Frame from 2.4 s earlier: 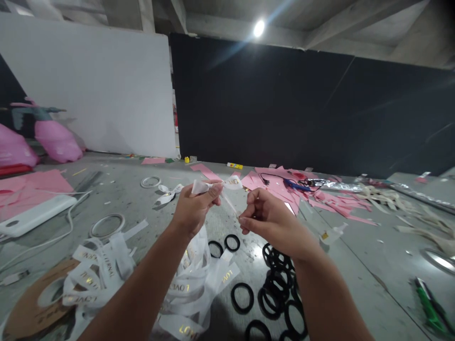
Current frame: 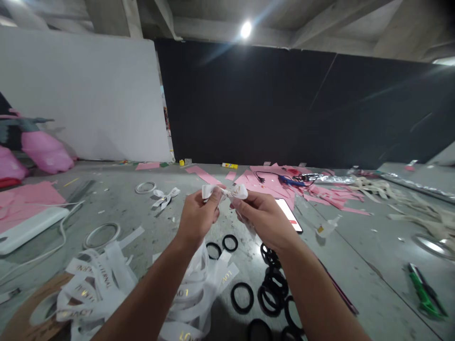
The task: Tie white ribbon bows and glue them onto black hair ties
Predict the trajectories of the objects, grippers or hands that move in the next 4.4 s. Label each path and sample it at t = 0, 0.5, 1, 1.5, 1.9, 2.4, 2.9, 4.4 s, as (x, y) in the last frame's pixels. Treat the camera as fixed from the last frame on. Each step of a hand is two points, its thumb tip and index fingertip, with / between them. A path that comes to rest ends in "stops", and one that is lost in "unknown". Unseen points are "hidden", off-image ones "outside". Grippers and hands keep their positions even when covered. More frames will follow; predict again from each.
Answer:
white ribbon with gold lettering: (226, 192) (220, 190) (229, 196) (220, 198) (224, 203) (226, 198) (232, 202) (235, 319)
left hand: (225, 188)/(227, 192) (223, 188)/(215, 200) (227, 192)/(224, 206) (211, 181)/(212, 203) (217, 177)/(215, 200) (233, 193)/(235, 207) (244, 220)/(239, 230) (218, 299)/(224, 299)
right hand: (230, 198)/(232, 209) (225, 205)/(231, 212) (233, 192)/(221, 193) (230, 203)/(216, 189) (232, 202)/(216, 197) (231, 194)/(226, 192) (230, 211)/(236, 224) (240, 330)/(238, 316)

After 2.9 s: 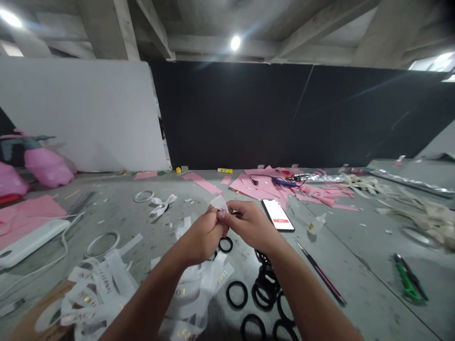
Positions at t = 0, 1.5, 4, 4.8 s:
white ribbon with gold lettering: (220, 205) (229, 314) (233, 309) (226, 320)
left hand: (231, 220)/(227, 229) (212, 295)/(219, 298) (244, 322)/(243, 318) (222, 307)/(226, 311)
right hand: (218, 212)/(224, 224) (232, 323)/(231, 311) (237, 300)/(233, 298) (231, 327)/(231, 319)

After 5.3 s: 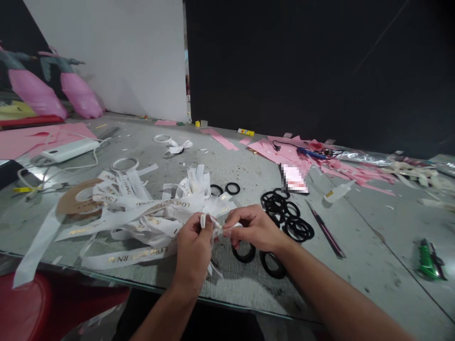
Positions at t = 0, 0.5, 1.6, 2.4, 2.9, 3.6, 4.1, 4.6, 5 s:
white ribbon with gold lettering: (218, 228) (223, 215) (224, 220) (236, 218) (233, 218) (233, 221) (228, 226) (225, 223) (226, 227)
left hand: (213, 212)/(214, 227) (210, 209)/(215, 215) (207, 207)/(211, 219) (229, 225)/(230, 228) (223, 223)/(225, 225) (226, 223)/(229, 240) (220, 221)/(218, 226) (225, 225)/(211, 221) (227, 228)/(208, 223)
right hand: (223, 234)/(226, 231) (231, 208)/(231, 209) (245, 207)/(247, 220) (234, 212)/(238, 202) (233, 213)/(237, 201) (235, 215)/(235, 201) (244, 224)/(240, 220) (243, 226)/(240, 226) (241, 215)/(246, 225)

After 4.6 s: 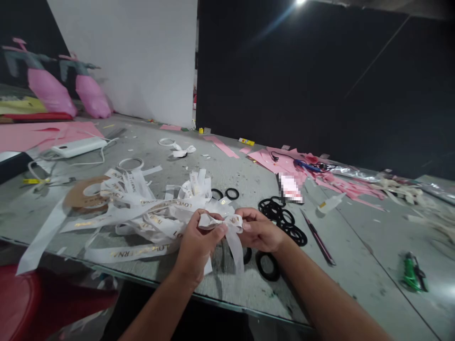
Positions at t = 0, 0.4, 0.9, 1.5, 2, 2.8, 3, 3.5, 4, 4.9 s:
white ribbon with gold lettering: (227, 224) (229, 228) (225, 222) (224, 225) (232, 218) (230, 215) (243, 223) (247, 216) (240, 217) (242, 230)
left hand: (227, 225)/(213, 221) (228, 228)/(211, 222) (226, 224)/(211, 213) (227, 226)/(214, 212) (230, 229)/(235, 221) (230, 222)/(235, 232) (239, 228)/(242, 234) (241, 241)/(241, 245) (228, 229)/(215, 211) (225, 221)/(218, 203)
right hand: (244, 226)/(240, 227) (242, 216)/(245, 227) (231, 214)/(231, 218) (227, 224)/(223, 222) (231, 210)/(232, 215) (230, 215)/(230, 219) (246, 219)/(243, 219) (256, 203)/(254, 204) (252, 213)/(247, 204) (256, 224)/(245, 206)

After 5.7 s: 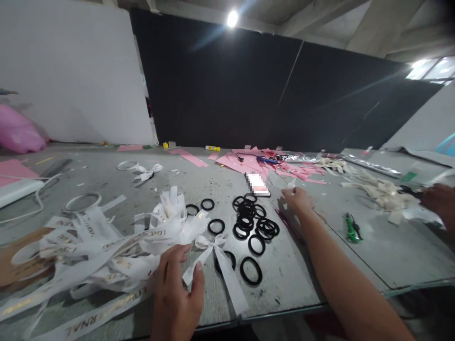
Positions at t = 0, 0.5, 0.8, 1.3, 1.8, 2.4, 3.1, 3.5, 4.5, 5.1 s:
small translucent glue bottle: (290, 189) (240, 192) (253, 196) (255, 195) (255, 193) (239, 171) (238, 166) (228, 182) (229, 186) (229, 188)
left hand: (195, 264)/(190, 249) (194, 265)/(190, 252) (194, 270)/(195, 259) (208, 211)/(209, 210) (217, 207)/(219, 206) (209, 209)/(213, 205) (222, 213)/(221, 209) (217, 213)/(221, 213) (211, 208)/(220, 202) (211, 206)/(217, 199)
right hand: (281, 188)/(291, 188) (242, 199)/(241, 189) (245, 199)/(252, 193) (246, 199)/(254, 197) (254, 192)/(256, 193) (237, 174)/(238, 170) (236, 174)/(237, 169) (227, 187)/(227, 181) (227, 187)/(230, 187) (227, 190)/(231, 189)

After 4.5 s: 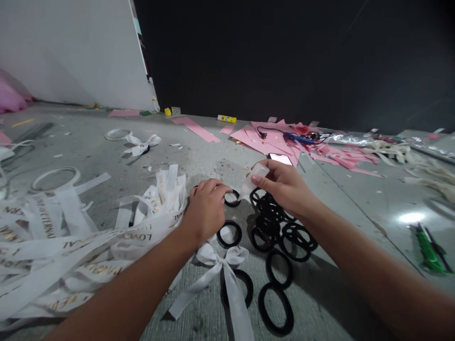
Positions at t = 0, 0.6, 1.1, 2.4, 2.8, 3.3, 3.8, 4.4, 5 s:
left hand: (220, 201)/(232, 193) (220, 199)/(228, 189) (220, 200)/(228, 191) (223, 204)/(230, 203) stops

